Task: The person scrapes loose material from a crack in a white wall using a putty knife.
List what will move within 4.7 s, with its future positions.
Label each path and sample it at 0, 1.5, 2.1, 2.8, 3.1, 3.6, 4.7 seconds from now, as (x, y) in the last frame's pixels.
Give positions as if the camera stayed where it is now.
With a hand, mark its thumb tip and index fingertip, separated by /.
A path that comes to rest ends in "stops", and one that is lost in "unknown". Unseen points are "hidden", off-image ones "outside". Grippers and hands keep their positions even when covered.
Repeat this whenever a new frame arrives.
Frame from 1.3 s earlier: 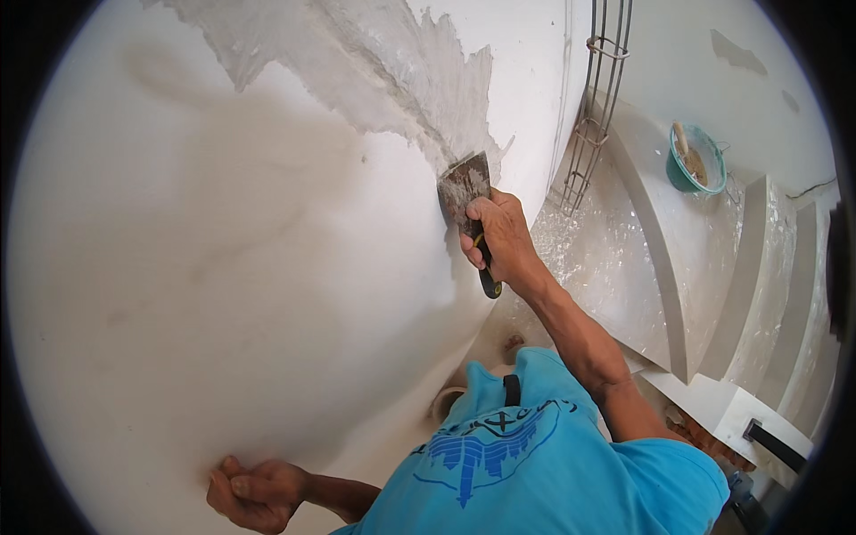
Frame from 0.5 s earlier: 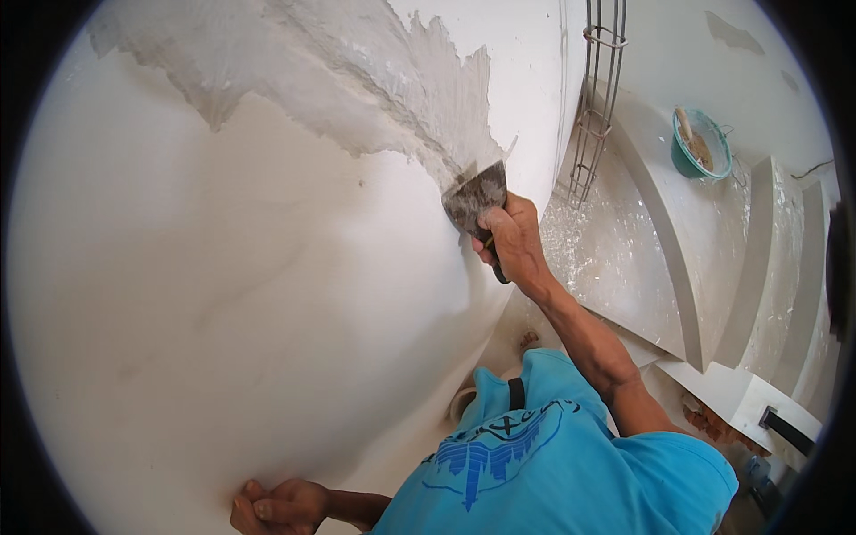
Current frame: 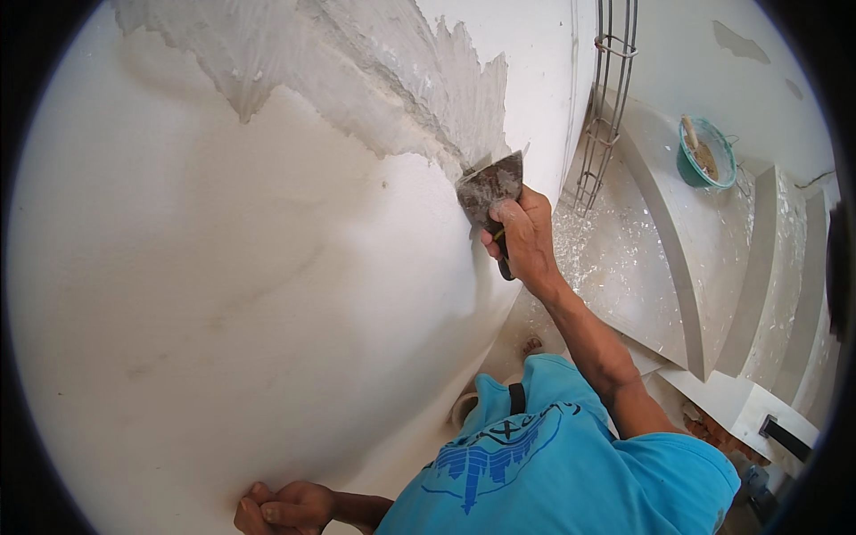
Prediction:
putty knife with black and yellow handle: (496, 218) (501, 177) (507, 224) (482, 226) (470, 234) (581, 256) (580, 217)
left hand: (255, 511)/(237, 499) (265, 514)/(247, 497) (267, 517)/(245, 500) (265, 521)/(251, 502) (259, 508)/(239, 491) (267, 523)/(251, 502) (286, 524)/(264, 501)
right hand: (500, 207)/(488, 217) (501, 171)/(489, 186) (502, 218)/(487, 184) (485, 218)/(479, 193) (468, 232)/(458, 198) (569, 263)/(557, 236) (607, 229)/(609, 221)

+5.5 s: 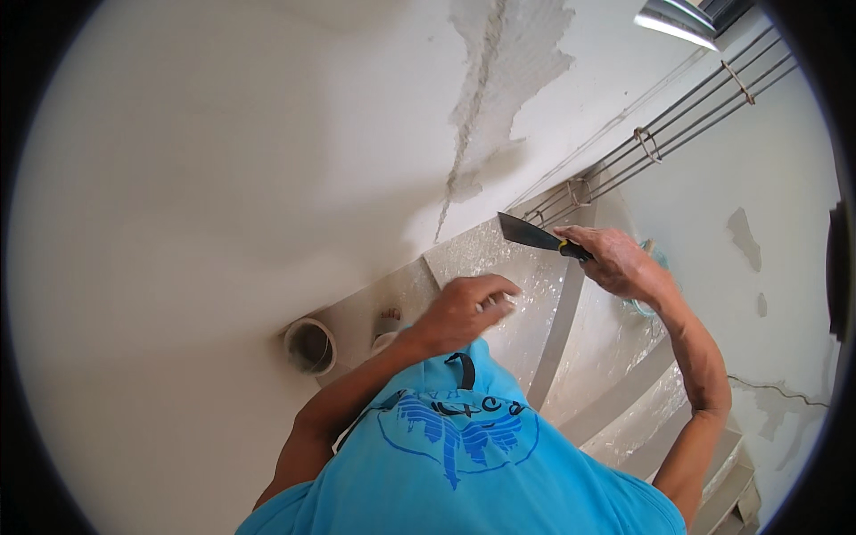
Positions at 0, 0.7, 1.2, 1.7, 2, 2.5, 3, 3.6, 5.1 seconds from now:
putty knife with black and yellow handle: (551, 242) (544, 235) (448, 308) (505, 290) (531, 224) (567, 117) (569, 110) (542, 105) (548, 114)
left hand: (508, 307)/(515, 292) (398, 328)/(398, 312) (441, 325)/(445, 287) (499, 305)/(494, 282) (513, 256)/(502, 214) (148, 147)/(120, 125) (141, 144)/(115, 128) (144, 142)/(117, 126) (134, 145)/(117, 125)
right hand: (590, 254)/(564, 228) (593, 253)/(560, 229) (487, 312)/(476, 305) (519, 311)/(533, 271) (617, 223)/(608, 199) (598, 105)/(606, 93) (603, 101)/(609, 89) (582, 90)/(584, 82) (593, 97)/(597, 90)

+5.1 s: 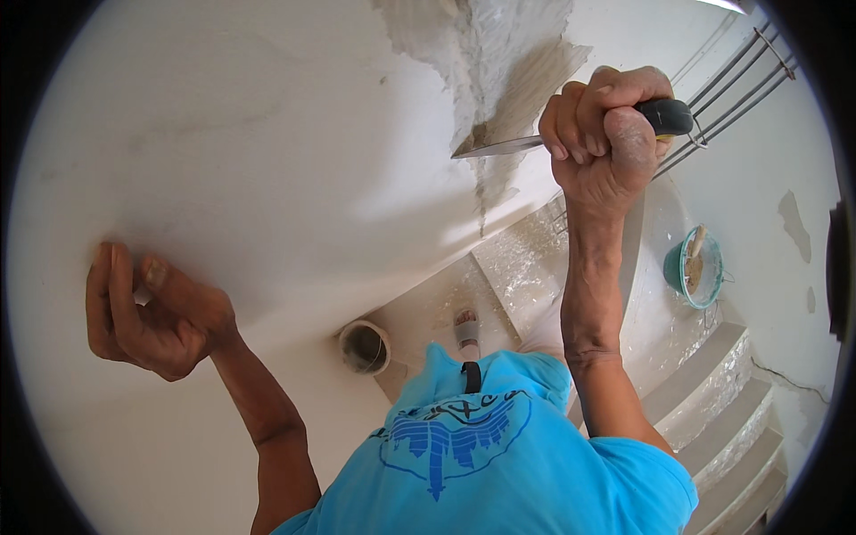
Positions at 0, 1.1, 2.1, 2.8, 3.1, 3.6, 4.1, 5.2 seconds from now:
putty knife with black and yellow handle: (555, 138) (548, 140) (550, 140) (536, 151) (546, 141) (566, 138) (531, 154) (543, 149)
left hand: (138, 258)/(117, 248) (137, 261)/(115, 250) (134, 265)/(114, 257) (133, 264)/(110, 253) (129, 262)/(110, 254) (128, 265)/(107, 258) (127, 266)/(107, 257) (125, 275)/(107, 259)
right hand: (610, 108)/(613, 99) (599, 124)/(598, 118) (598, 119)/(595, 110) (580, 122)/(574, 116) (578, 122)/(574, 111) (627, 126)/(624, 118) (562, 123)/(557, 114) (591, 137)/(577, 133)

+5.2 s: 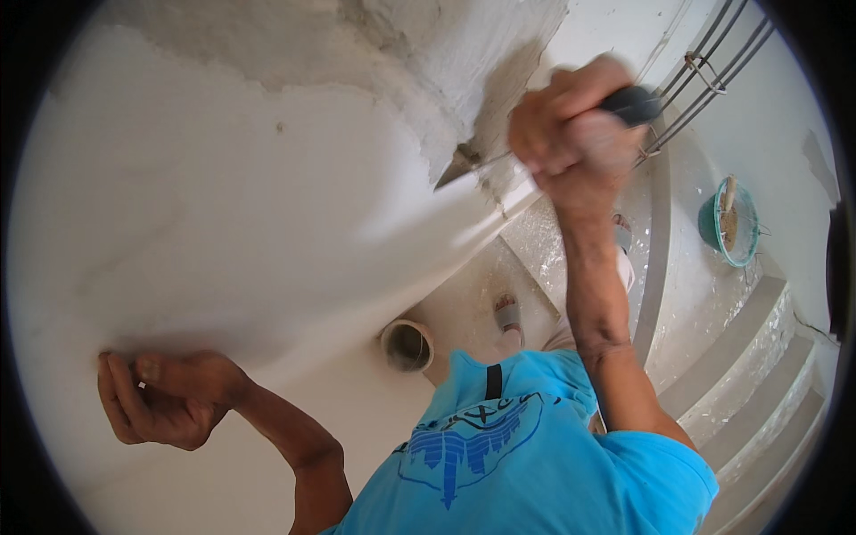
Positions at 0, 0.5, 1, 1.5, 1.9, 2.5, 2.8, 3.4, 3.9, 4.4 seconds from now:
putty knife with black and yellow handle: (530, 144) (542, 133) (583, 124) (581, 120) (544, 128) (515, 157) (576, 141) (590, 82) (572, 50) (569, 38)
left hand: (132, 370)/(114, 359) (127, 359)/(108, 355) (129, 360)/(108, 353) (128, 358)/(110, 350) (127, 349)/(109, 344) (128, 374)/(108, 366) (138, 374)/(118, 358) (139, 364)/(119, 356) stops
right hand: (591, 116)/(572, 113) (583, 101)/(567, 94) (677, 125)/(648, 100) (643, 99)/(620, 81) (597, 116)/(578, 101) (538, 144)/(527, 128) (698, 151)/(675, 128) (752, 86)/(741, 62) (735, 22)/outside unknown

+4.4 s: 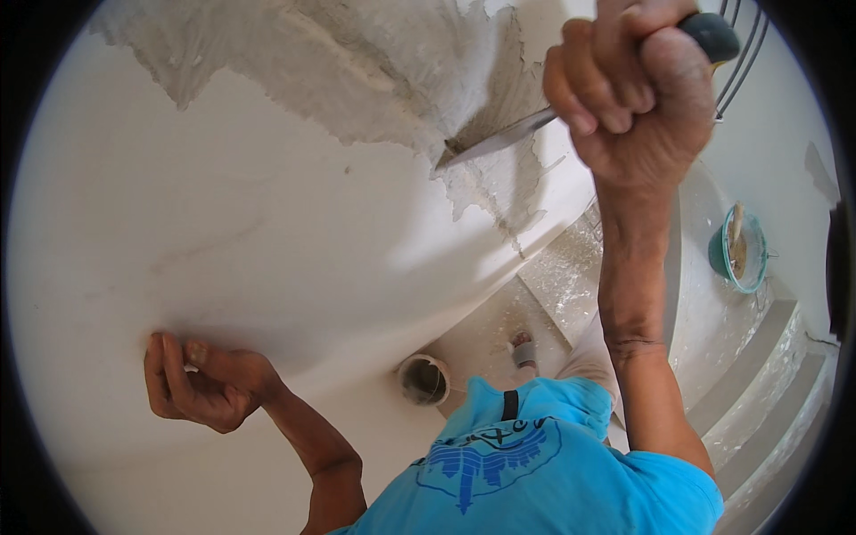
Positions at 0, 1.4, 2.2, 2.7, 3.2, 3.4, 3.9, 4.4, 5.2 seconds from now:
putty knife with black and yellow handle: (562, 110) (529, 150) (558, 160) (538, 162) (519, 181) (555, 180) (569, 156) (543, 169) (564, 162)
right hand: (702, 39)/(661, 15) (614, 98)/(578, 79) (636, 122)/(603, 102) (617, 112)/(590, 101) (553, 148)/(546, 140) (641, 156)/(614, 135) (649, 125)/(625, 111) (595, 122)/(584, 119) (621, 124)/(609, 121)

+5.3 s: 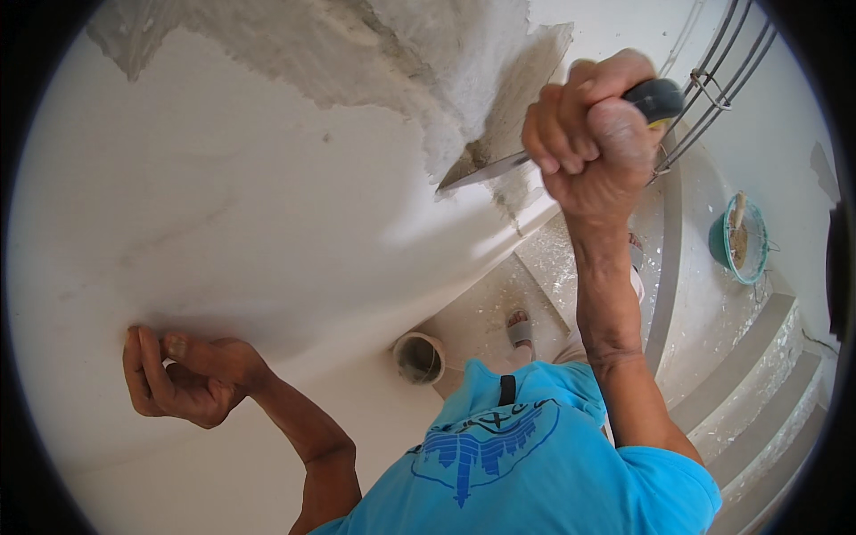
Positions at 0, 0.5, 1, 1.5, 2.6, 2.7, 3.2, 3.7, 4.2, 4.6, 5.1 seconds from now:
putty knife with black and yellow handle: (543, 150) (547, 140) (501, 176) (566, 49) (568, 39) (589, 25) (563, 40) (525, 55) (459, 106) (484, 103) (482, 163)
right hand: (604, 101)/(594, 102) (622, 91)/(602, 84) (557, 115)/(544, 115) unknown

